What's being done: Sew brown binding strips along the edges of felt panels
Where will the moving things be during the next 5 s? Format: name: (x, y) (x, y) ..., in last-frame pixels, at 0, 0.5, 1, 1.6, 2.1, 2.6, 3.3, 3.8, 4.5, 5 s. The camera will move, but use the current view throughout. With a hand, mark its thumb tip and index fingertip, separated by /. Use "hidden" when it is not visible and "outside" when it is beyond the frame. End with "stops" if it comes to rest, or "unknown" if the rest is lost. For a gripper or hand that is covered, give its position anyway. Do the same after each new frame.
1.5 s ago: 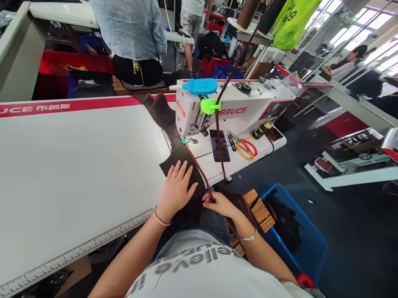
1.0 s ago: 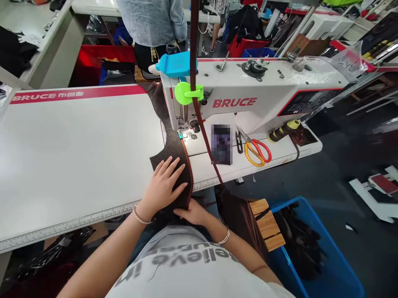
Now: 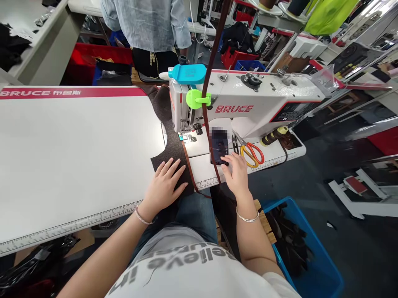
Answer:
left hand: (186, 183)/(185, 166) (185, 183)/(186, 167) (180, 183)/(188, 172) (185, 185)/(188, 171) (187, 186)/(188, 171) (189, 189)/(188, 170) (188, 192)/(187, 170) (188, 188)/(187, 172) (189, 185)/(188, 171) (189, 186)/(189, 174)
right hand: (222, 164)/(224, 156) (204, 196)/(202, 190) (202, 196)/(200, 195) (227, 162)/(229, 155) (227, 163)/(231, 154) (223, 163)/(231, 153) (223, 162)/(231, 153) (221, 186)/(223, 182) (199, 195)/(195, 197) (198, 197)/(194, 203)

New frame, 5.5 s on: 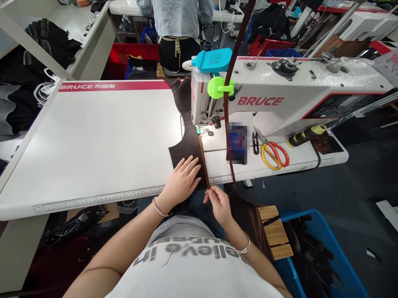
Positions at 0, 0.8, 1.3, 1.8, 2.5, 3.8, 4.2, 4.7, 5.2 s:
dark brown felt panel: (189, 142) (188, 140) (186, 139) (186, 137) (186, 135) (185, 134) (185, 133) (185, 132) hidden

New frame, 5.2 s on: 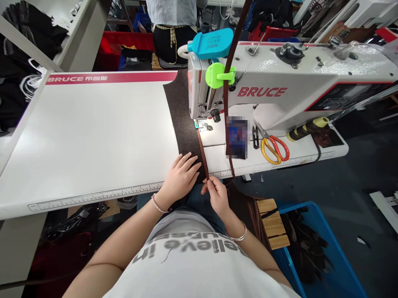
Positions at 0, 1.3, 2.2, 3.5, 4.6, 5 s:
right hand: (209, 180)/(203, 183) (209, 180)/(203, 183) (209, 182)/(203, 185) (239, 180)/(239, 175) (207, 185)/(204, 190) (208, 183)/(204, 188)

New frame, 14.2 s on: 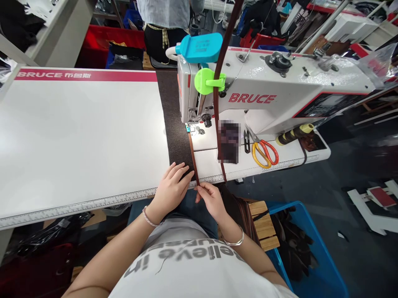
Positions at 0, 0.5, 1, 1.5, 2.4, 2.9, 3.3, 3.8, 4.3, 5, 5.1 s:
dark brown felt panel: (176, 129) (176, 128) (176, 125) (174, 121) (172, 115) (173, 114) (173, 114) (171, 111) (171, 108) stops
brown binding strip: (196, 169) (195, 169) (195, 168) (195, 168) (196, 168) (194, 154) (192, 148) (190, 144) (191, 141) stops
left hand: (188, 181)/(195, 173) (188, 180)/(194, 172) (189, 178)/(193, 168) (189, 172)/(190, 160) (187, 159)/(188, 151) (187, 160)/(190, 151) (188, 159)/(190, 150) (186, 155)/(189, 146) (187, 152)/(189, 147) stops
right hand: (197, 186)/(195, 192) (197, 186)/(195, 192) (197, 184)/(193, 190) (197, 184)/(193, 189) (197, 184)/(194, 190) (194, 168)/(190, 161) (187, 168)/(188, 155) (185, 167)/(187, 154) (187, 159)/(187, 147) stops

